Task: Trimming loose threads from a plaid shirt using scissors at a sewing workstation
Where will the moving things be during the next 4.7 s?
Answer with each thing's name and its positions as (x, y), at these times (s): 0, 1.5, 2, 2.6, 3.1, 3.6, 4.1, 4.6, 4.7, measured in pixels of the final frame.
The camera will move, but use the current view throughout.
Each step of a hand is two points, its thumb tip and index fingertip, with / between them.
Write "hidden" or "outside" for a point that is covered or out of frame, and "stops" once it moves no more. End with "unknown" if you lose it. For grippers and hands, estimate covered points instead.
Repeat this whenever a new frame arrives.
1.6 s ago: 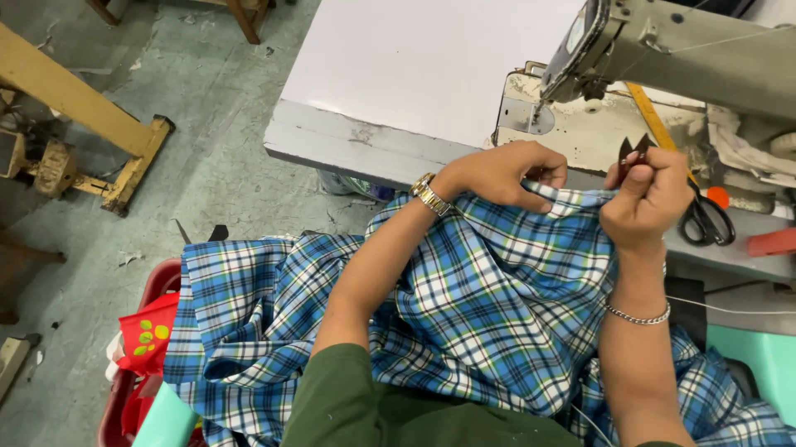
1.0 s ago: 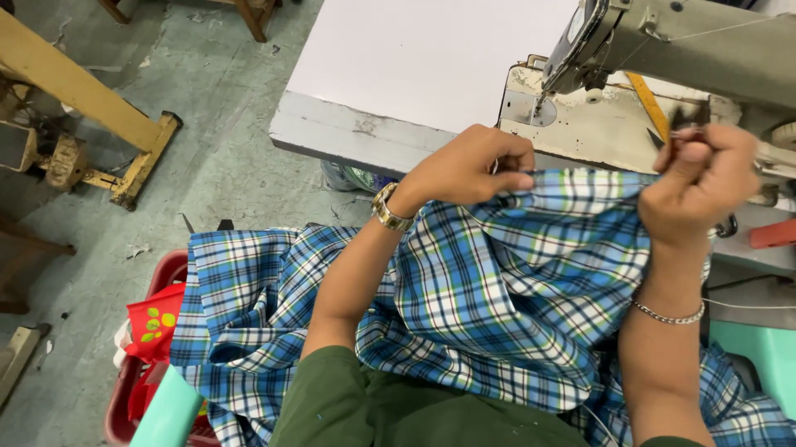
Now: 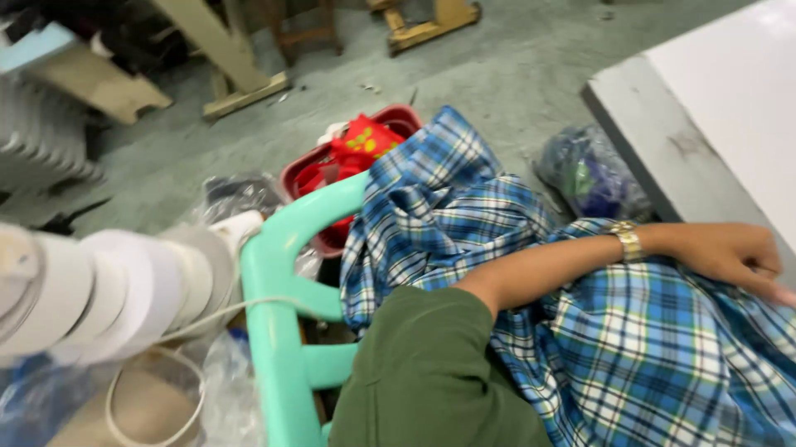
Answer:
blue plaid shirt: (597, 323) (674, 359) (685, 356) (640, 355) (663, 358) (655, 355) stops
left hand: (789, 282)/(733, 259) outside outside outside outside outside (791, 300)/outside stops
right hand: (772, 264)/(780, 236) outside outside outside outside outside outside outside outside

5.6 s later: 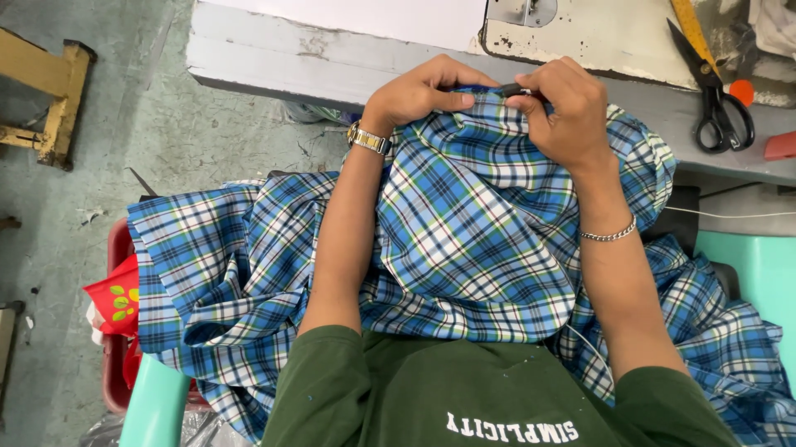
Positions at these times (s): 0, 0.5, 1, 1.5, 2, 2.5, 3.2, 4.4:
red thread snips: (520, 91) (518, 91) (508, 93) (516, 93) (516, 91) (505, 94) (500, 97) (495, 99)
left hand: (480, 101)/(509, 97) (483, 106)/(499, 111) (484, 105)/(491, 112) (484, 111)/(488, 112) (484, 111)/(487, 110) (486, 113)/(488, 114) (484, 114)/(482, 115) (485, 123)/(468, 119)
right hand: (508, 89)/(524, 89) (498, 95)/(520, 90) (494, 94)/(518, 95) (498, 91)/(518, 90) (495, 88)/(514, 85) (489, 96)/(508, 99) (484, 101)/(505, 92) (499, 94)/(502, 103)

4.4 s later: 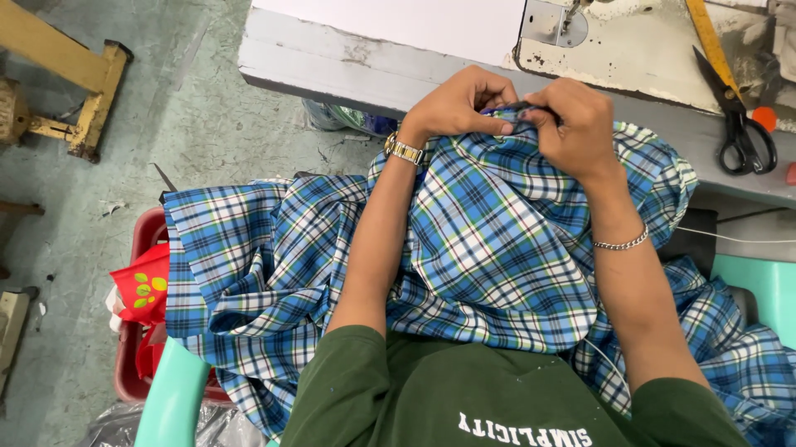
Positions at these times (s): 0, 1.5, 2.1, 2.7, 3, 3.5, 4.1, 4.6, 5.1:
blue plaid shirt: (491, 236) (509, 290) (511, 299) (517, 304) (523, 295) (524, 300) (518, 306) (519, 309) (523, 299)
red thread snips: (529, 108) (743, 229) (761, 269) (778, 267) (736, 222) (679, 231) (723, 224) (734, 213) (729, 223)
left hand: (520, 129)/(504, 125) (550, 189)/(569, 204) (590, 231)/(586, 190) (578, 233)/(596, 168) (582, 188)/(591, 173) (590, 217)/(590, 191) (623, 255)/(576, 258) (657, 203)/(654, 186) (642, 200)/(628, 222)
right hand: (533, 104)/(535, 112) (722, 188)/(706, 215) (751, 216)/(730, 250) (759, 214)/(748, 244) (712, 175)/(725, 174) (668, 186)/(665, 212) (692, 196)/(684, 213) (680, 195)/(686, 198) (654, 218)/(676, 209)

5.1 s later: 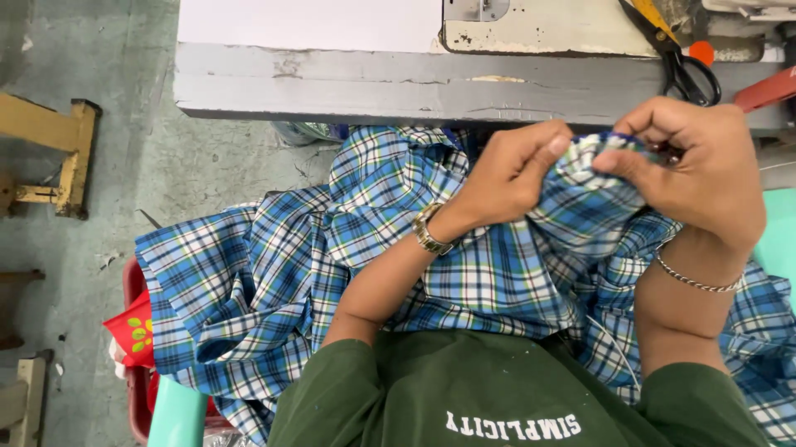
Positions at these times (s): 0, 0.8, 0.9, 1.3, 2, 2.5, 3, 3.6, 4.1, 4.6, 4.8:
blue plaid shirt: (479, 267) (494, 275) (495, 277) (492, 259) (470, 225) (471, 214) (469, 216) (474, 211) stops
red thread snips: (665, 151) (584, 189) (600, 184) (597, 151) (611, 51) stops
large black scissors: (677, 60) (677, 60) (677, 60) (677, 60) (677, 60) (676, 72) (679, 89) (599, 122) (585, 125) (582, 128) (580, 129)
left hand: (564, 143)/(561, 169) (443, 152)/(443, 152) (446, 160)/(441, 172) (490, 144)/(459, 169) (499, 105)/(492, 114) (486, 83)/(457, 91) (503, 91)/(456, 90) (489, 113)/(454, 88) (487, 111)/(451, 82) (481, 116)/(448, 86) (479, 116)/(447, 89)
right hand: (591, 161)/(613, 148) (555, 157)/(563, 182) (574, 149)/(578, 180) (557, 144)/(561, 161) (655, 65)/(688, 35) (671, 92)/(697, 66) (683, 126)/(704, 77) (619, 180)/(614, 128) (609, 184)/(601, 132) (605, 186)/(598, 133) (604, 189)/(595, 136)

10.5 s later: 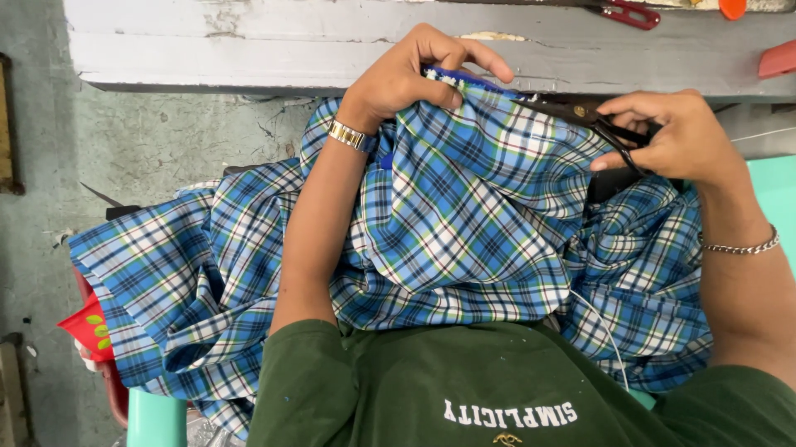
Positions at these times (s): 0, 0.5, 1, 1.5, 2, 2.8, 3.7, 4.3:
large black scissors: (587, 114) (589, 116) (590, 116) (587, 115) (580, 113) (578, 110) (572, 103) (572, 101)
right hand: (600, 173)/(601, 113) (603, 176)/(602, 114) (606, 178)/(603, 118) (601, 171)/(601, 113) (591, 173)/(589, 114) (592, 170)/(592, 110) (586, 169)/(584, 102) (588, 165)/(589, 103)

